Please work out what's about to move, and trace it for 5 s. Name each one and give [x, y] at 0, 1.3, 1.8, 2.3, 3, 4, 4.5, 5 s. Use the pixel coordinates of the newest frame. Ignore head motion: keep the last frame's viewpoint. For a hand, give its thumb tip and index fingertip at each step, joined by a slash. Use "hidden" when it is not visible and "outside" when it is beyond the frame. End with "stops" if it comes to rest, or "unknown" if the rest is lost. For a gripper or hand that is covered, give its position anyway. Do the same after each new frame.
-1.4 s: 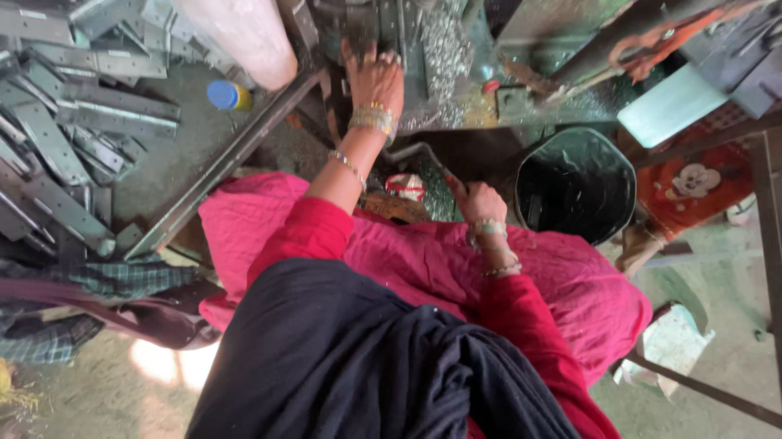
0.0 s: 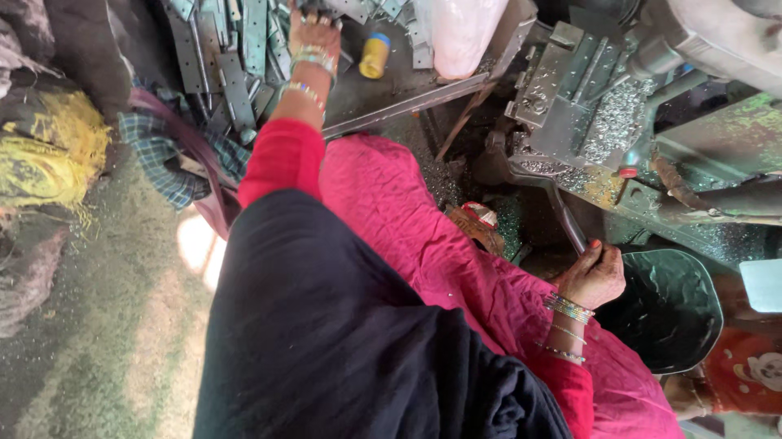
bent metal lever handle: [563, 215] [570, 216] [562, 211] [548, 212] [554, 199] [552, 212] [548, 209] [581, 197]
steel hinge: hidden [557, 104] [565, 112] [565, 103] [566, 92] [576, 75] [588, 65] [572, 103]
left hand: [331, 37]/[332, 26] [535, 119]/[541, 115] [547, 153]/[553, 130] [544, 138]/[543, 126] [550, 129]/[546, 120] [560, 99]/[558, 95] [566, 87]/[566, 81] [543, 143]/[554, 126]
right hand: [595, 243]/[594, 246] [593, 242]/[595, 248] [564, 233]/[584, 239] [538, 237]/[556, 253] [547, 222]/[569, 238] [547, 228]/[564, 248] [542, 231]/[557, 250] [611, 187]/[623, 201]

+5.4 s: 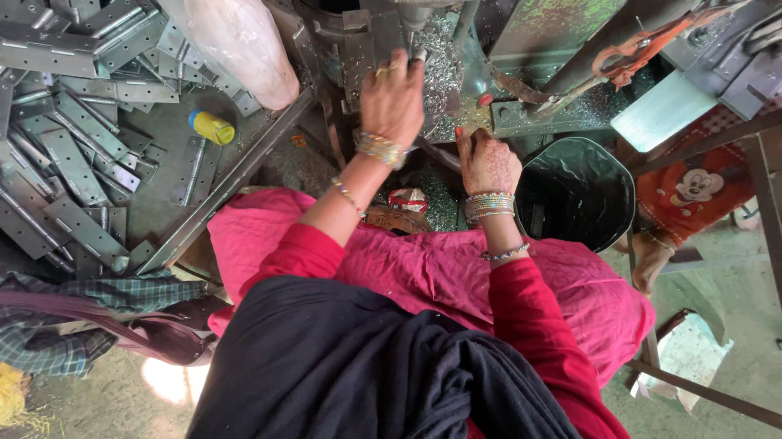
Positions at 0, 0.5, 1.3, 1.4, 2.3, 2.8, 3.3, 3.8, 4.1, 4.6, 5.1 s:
bent metal lever handle: [440, 154] [439, 152] [436, 166] [434, 174] [436, 167] [436, 163] [435, 163] [434, 165] [437, 168] [435, 161] [437, 170]
steel hinge: [393, 46] [397, 84] [390, 81] [388, 82] [395, 72] [393, 65] [391, 64] [390, 67] [393, 68] [393, 70] [387, 63]
left hand: [409, 92]/[409, 74] [402, 123]/[399, 105] [395, 121]/[392, 108] [394, 120]/[392, 107] [401, 115]/[393, 114] [403, 110]/[394, 108] [401, 112]/[393, 108] stops
right hand: [460, 128]/[477, 144] [453, 126]/[471, 143] [454, 175]/[472, 193] [450, 179]/[468, 197] [447, 173]/[468, 191] [447, 176]/[467, 194] [448, 175]/[466, 192] [449, 174]/[465, 193] [451, 171]/[471, 189] [448, 165]/[471, 185] [450, 180]/[466, 197]

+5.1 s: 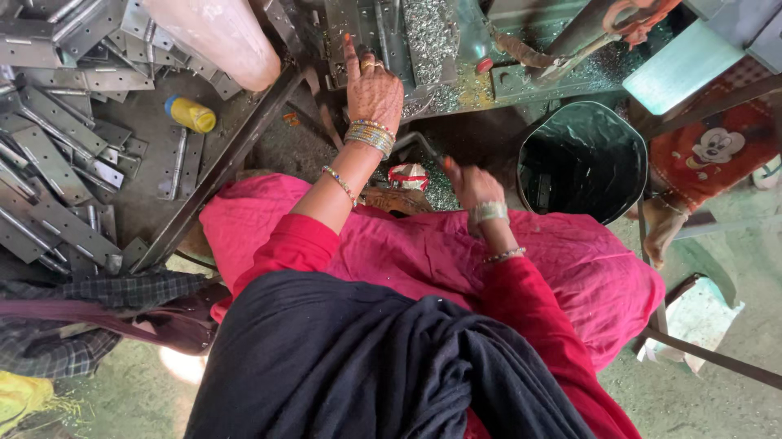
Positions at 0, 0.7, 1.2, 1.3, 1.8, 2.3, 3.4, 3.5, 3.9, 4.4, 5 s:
bent metal lever handle: [433, 149] [430, 146] [429, 155] [432, 159] [431, 160] [434, 161] [431, 160] [432, 150] [438, 165] [435, 163] [430, 162]
yellow bottle with blue cap: [191, 113] [191, 113] [191, 113] [191, 113] [176, 132] [208, 107] stops
steel hinge: [181, 163] [181, 163] [181, 163] [181, 163] [177, 172] [179, 124] [383, 90] [380, 76] [383, 63] [376, 52] [371, 43]
left hand: [388, 85]/[379, 86] [389, 60]/[386, 62] [382, 48]/[381, 43] [374, 63]/[373, 43] [195, 177]/[138, 159] [202, 142]/[172, 133] [390, 121]/[383, 107] [389, 113]/[385, 99] [384, 98]/[381, 86] [382, 91]/[382, 86] [387, 84]/[382, 90]
right hand: [446, 160]/[464, 177] [446, 161]/[463, 177] [448, 182]/[464, 189] [448, 185]/[463, 184] [452, 166]/[458, 167] [458, 170]/[465, 171] [443, 176]/[459, 170] [441, 169]/[461, 164] [437, 189]/[459, 195] [430, 186]/[459, 190] [432, 179]/[461, 185]

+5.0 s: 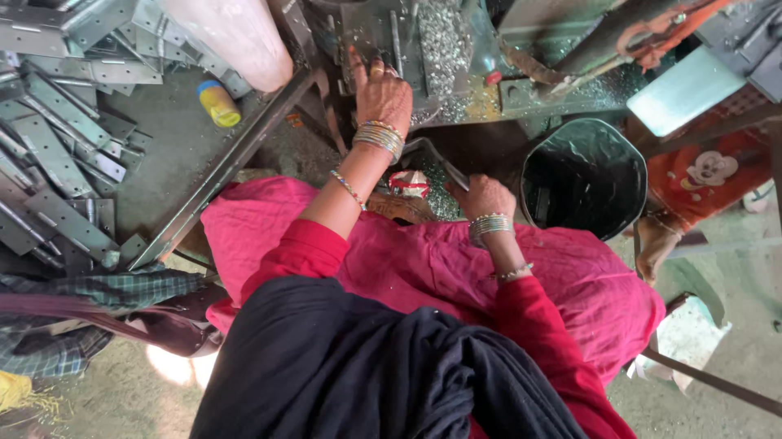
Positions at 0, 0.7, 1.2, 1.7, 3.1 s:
bent metal lever handle: [444, 163] [454, 152] [447, 137] [451, 149] [442, 157]
steel hinge: [390, 43] [403, 16] [409, 46] [409, 21] [394, 57]
left hand: [403, 84]/[398, 90] [400, 37]/[398, 37] [402, 88]/[400, 72] [424, 56]/[420, 42] [399, 101]/[395, 86]
right hand: [445, 181]/[474, 188] [457, 176]/[486, 178] [464, 127]/[485, 132] [466, 123]/[487, 139] [463, 165]/[481, 187]

